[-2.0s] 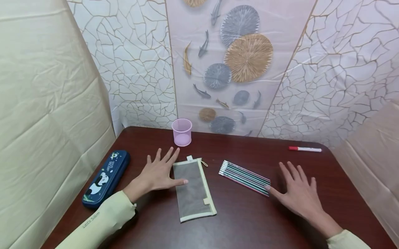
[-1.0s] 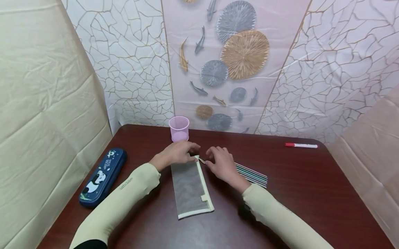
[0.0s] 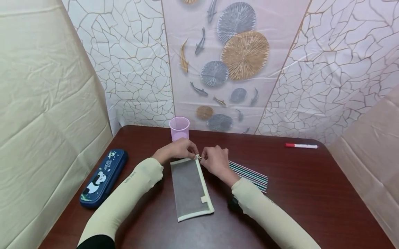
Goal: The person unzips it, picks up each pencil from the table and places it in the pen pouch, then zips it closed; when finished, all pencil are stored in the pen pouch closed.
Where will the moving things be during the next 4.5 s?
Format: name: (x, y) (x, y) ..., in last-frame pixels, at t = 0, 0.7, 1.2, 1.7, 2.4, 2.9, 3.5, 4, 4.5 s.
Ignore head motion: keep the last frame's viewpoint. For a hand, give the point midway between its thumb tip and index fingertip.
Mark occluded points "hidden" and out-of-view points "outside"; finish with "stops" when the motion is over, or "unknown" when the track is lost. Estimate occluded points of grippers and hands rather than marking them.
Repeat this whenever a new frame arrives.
mesh zipper pen pouch: (191, 188) (188, 182) (186, 175) (188, 175) (195, 177) (197, 178) (196, 178) (194, 177) (192, 177)
left hand: (200, 157) (201, 153) (199, 145) (203, 145) (202, 145) (204, 145) (204, 151) (209, 175) (206, 175)
right hand: (207, 159) (210, 168) (214, 190) (216, 193) (216, 175) (212, 168) (212, 169) (209, 170) (208, 171)

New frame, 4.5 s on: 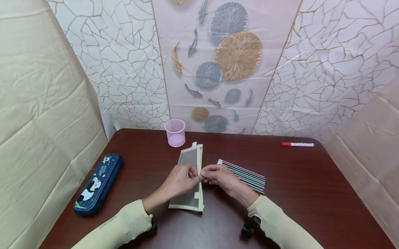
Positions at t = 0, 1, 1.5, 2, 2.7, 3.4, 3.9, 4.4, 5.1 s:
mesh zipper pen pouch: (188, 180) (184, 174) (185, 179) (182, 191) (179, 194) (179, 193) (180, 194) (182, 192) (185, 191)
red striped pencil: (243, 168) (243, 168) (243, 168) (243, 168) (243, 168) (241, 167) (243, 165) (243, 165) (237, 158)
left hand: (202, 177) (169, 164) (170, 168) (181, 177) (184, 179) (185, 178) (187, 179) (188, 177) (191, 175)
right hand: (204, 173) (208, 177) (210, 173) (212, 169) (239, 159) (240, 163) (240, 162) (240, 162) (232, 151)

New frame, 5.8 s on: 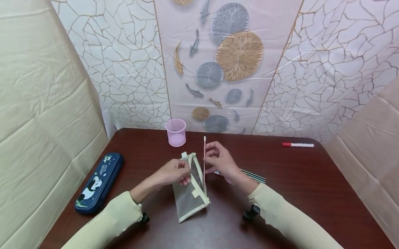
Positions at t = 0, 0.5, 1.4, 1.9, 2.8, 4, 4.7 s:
red striped pencil: (204, 165) (199, 173) hidden hidden hidden hidden hidden
dark striped pencil: (249, 174) (249, 174) (249, 174) (249, 174) (242, 170) (239, 161) (215, 164)
right hand: (208, 153) (202, 166) (210, 163) (232, 151) (239, 164) (235, 153) (216, 154)

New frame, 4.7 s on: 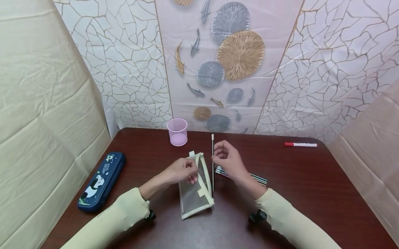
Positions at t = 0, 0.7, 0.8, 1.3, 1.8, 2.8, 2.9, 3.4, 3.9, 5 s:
dark striped pencil: (213, 163) (210, 162) (207, 166) (204, 173) hidden hidden hidden hidden hidden hidden
dark striped pencil: (254, 177) (254, 177) (254, 177) (254, 177) (254, 177) (254, 177) (254, 177) (240, 172) stops
right hand: (217, 154) (215, 155) (211, 158) (207, 166) (206, 166) (237, 158) (239, 160) (239, 165) stops

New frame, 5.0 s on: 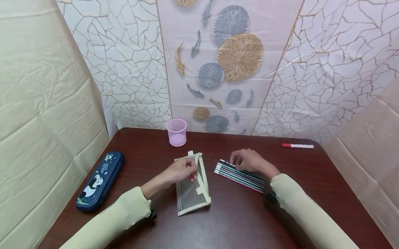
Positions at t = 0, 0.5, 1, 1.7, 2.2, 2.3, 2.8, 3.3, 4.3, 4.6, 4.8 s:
dark striped pencil: (243, 170) (242, 164) (225, 160) (208, 166) (204, 173) (204, 173) hidden hidden hidden hidden hidden
right hand: (238, 165) (236, 158) (225, 149) (212, 159) (207, 167) (207, 168) (206, 168) (218, 159) (243, 163) (241, 166) (241, 167)

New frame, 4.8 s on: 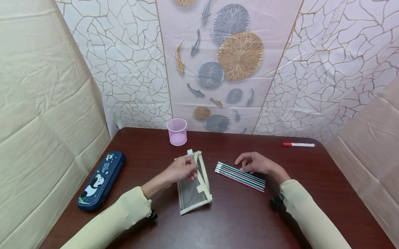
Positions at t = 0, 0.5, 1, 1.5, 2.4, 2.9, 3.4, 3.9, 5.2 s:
green striped pencil: (242, 172) (244, 170) (244, 169) (239, 164) (211, 163) (210, 170) (208, 170) (206, 169) hidden
right hand: (241, 166) (241, 165) (240, 165) (236, 158) (214, 156) (213, 161) (211, 163) (210, 166) (235, 157)

